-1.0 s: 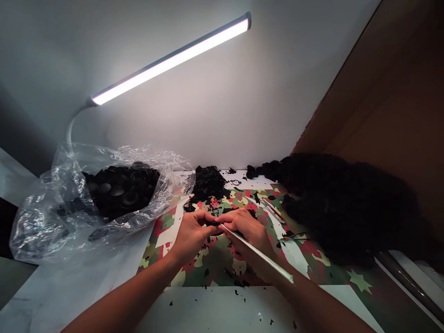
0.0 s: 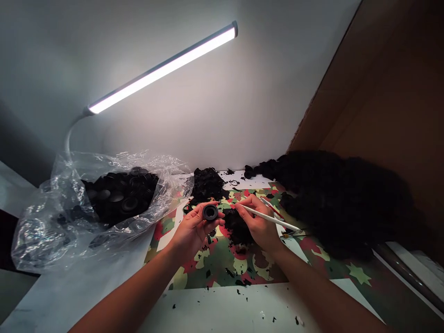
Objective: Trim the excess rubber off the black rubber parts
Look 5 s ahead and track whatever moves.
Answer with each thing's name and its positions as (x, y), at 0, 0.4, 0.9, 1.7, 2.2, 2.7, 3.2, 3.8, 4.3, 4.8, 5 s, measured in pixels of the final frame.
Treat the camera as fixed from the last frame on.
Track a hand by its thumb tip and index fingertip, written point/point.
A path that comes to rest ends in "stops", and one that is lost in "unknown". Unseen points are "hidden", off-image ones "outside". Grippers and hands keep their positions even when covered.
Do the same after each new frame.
white stick-shaped trimming tool: (267, 217) (272, 214) (253, 216) (267, 222) (252, 228) (248, 236) (246, 240) (251, 209) (255, 224) (235, 238) (234, 235)
left hand: (208, 208)/(215, 205) (142, 180)/(150, 173) (203, 208)/(208, 204) (226, 229)/(222, 230) (220, 228)/(219, 203) (215, 227)/(214, 200) (213, 226)/(212, 198) (214, 216)/(210, 208) (216, 220)/(214, 203) (212, 224)/(220, 210) (218, 228)/(224, 211)
right hand: (237, 204)/(241, 212) (242, 198)/(241, 201) (236, 203)/(235, 202) (249, 196)/(233, 192) (226, 213)/(225, 215) (225, 223)/(223, 226) (227, 217)/(220, 217) (247, 207)/(246, 212) (231, 219)/(235, 226) (223, 219)/(214, 206) (221, 223)/(218, 207)

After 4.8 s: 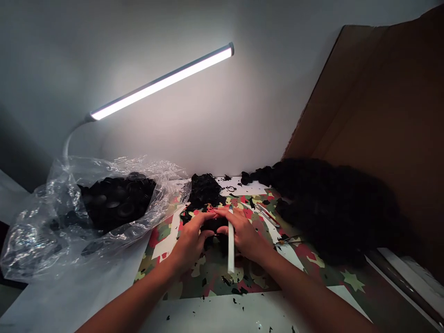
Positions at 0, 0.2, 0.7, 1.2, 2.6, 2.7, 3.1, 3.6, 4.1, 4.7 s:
white stick-shaped trimming tool: (231, 244) (230, 242) (230, 246) (221, 249) (235, 231) (234, 231) (239, 227) (222, 247) (239, 239) (237, 250)
left hand: (208, 230)/(217, 216) (214, 234)/(220, 217) (218, 233)/(216, 225) (212, 236)/(215, 232) (221, 234)/(217, 221) (217, 231)/(214, 218) (205, 214)/(206, 206) (210, 215)/(210, 217) (213, 230)/(218, 216) (218, 235)/(217, 223)
right hand: (219, 225)/(211, 211) (217, 229)/(214, 213) (217, 229)/(212, 222) (225, 230)/(212, 230) (233, 212)/(236, 220) (232, 212)/(235, 220) (237, 212)/(239, 219) (214, 233)/(212, 218) (226, 221)/(222, 222) (221, 224)/(216, 227)

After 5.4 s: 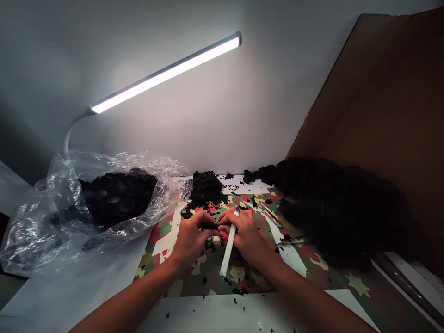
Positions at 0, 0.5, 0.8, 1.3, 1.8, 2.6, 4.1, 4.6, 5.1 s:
white stick-shaped trimming tool: (228, 246) (226, 240) (238, 224) (229, 254) (245, 232) (255, 253) (238, 255) (246, 256) (253, 247)
left hand: (218, 230)/(214, 225) (218, 233)/(224, 242) (222, 253)/(228, 261) (220, 231)/(211, 227) (220, 235)/(211, 229) (219, 231)/(213, 221) (214, 219)/(216, 214) (222, 234)/(221, 218) (217, 224)/(217, 220)
right hand: (222, 226)/(219, 228) (226, 226)/(226, 229) (235, 215)/(233, 219) (219, 226)/(215, 226) (234, 208)/(236, 216) (224, 222)/(224, 231) (224, 226)/(226, 232) (222, 223)/(224, 236) (229, 215)/(224, 217)

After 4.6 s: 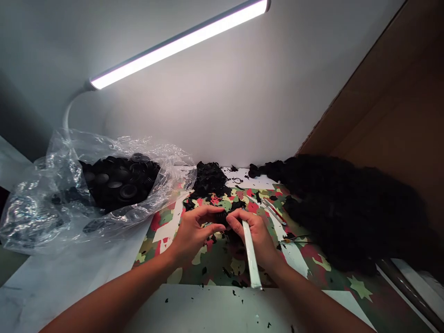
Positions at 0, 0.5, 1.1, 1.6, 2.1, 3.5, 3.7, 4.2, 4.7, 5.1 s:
white stick-shaped trimming tool: (250, 253) (258, 244) (270, 245) (262, 251) (267, 246) (258, 248) (251, 246) (263, 205) (245, 214) (253, 199)
round black rubber cap: (218, 218) (219, 217) (219, 218) (215, 220) (215, 221) (213, 224) (214, 226) (213, 219) (219, 220) (219, 220)
left hand: (226, 227)/(225, 211) (221, 217)/(221, 213) (220, 219)/(224, 215) (217, 220)/(222, 219) (220, 220)/(223, 220) (213, 227)/(221, 225) (218, 231)/(224, 227) (225, 224)/(223, 214) (227, 228)/(224, 215) (222, 220)/(218, 219)
right hand: (227, 216)/(227, 229) (235, 209)/(229, 211) (231, 223)/(234, 230) (229, 228)/(227, 236) (230, 224)/(225, 231) (224, 227)/(221, 234) (233, 215)/(227, 218) (244, 205)/(242, 223) (230, 212)/(236, 228) (240, 205)/(235, 223)

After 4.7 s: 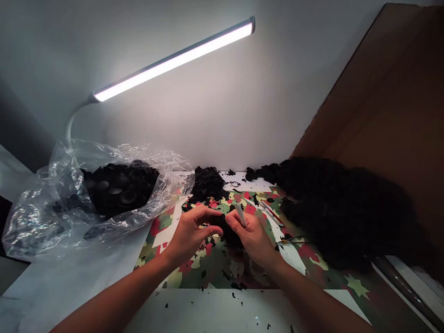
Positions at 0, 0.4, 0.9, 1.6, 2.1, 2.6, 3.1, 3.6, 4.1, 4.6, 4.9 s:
white stick-shaped trimming tool: (241, 216) (248, 200) (270, 243) (264, 234) (266, 218) (262, 251) (267, 247) (279, 236) (288, 218) (267, 234) (263, 237)
left hand: (224, 229)/(221, 217) (219, 222)/(216, 221) (218, 223)/(216, 222) (218, 224)/(218, 225) (223, 230)/(219, 228) (222, 229)/(220, 222) (222, 231)/(216, 205) (147, 165)/(150, 157) (219, 210)/(220, 213) (224, 219)/(211, 224) (228, 223)/(215, 228)
right hand: (227, 213)/(233, 229) (236, 207)/(232, 224) (230, 227)/(232, 232) (227, 227)/(231, 236) (237, 208)/(238, 217) (227, 218)/(226, 232) (228, 217)/(230, 233) (247, 203)/(239, 218) (265, 194)/(248, 198) (238, 215)/(237, 219) (232, 222)/(232, 227)

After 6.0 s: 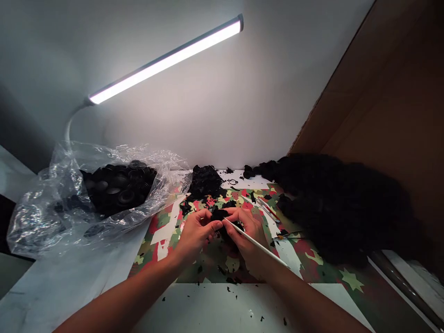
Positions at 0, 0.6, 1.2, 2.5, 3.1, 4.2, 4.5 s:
white stick-shaped trimming tool: (255, 243) (264, 203) (261, 238) (262, 231) (255, 215) (238, 225) (251, 203)
round black rubber cap: (219, 216) (214, 217) (215, 212) (215, 212) (224, 219) (223, 221) (225, 231)
left hand: (224, 220)/(213, 224) (214, 211)/(217, 215) (218, 215)/(211, 208) (220, 217)/(209, 211) (226, 224)/(217, 222) (230, 229)/(220, 222) (228, 241)/(219, 225)
right hand: (226, 221)/(225, 229) (250, 199)/(255, 207) (227, 218)/(228, 225) (228, 217)/(231, 227) (239, 203)/(237, 208) (231, 221)/(232, 223) (248, 209)/(247, 207)

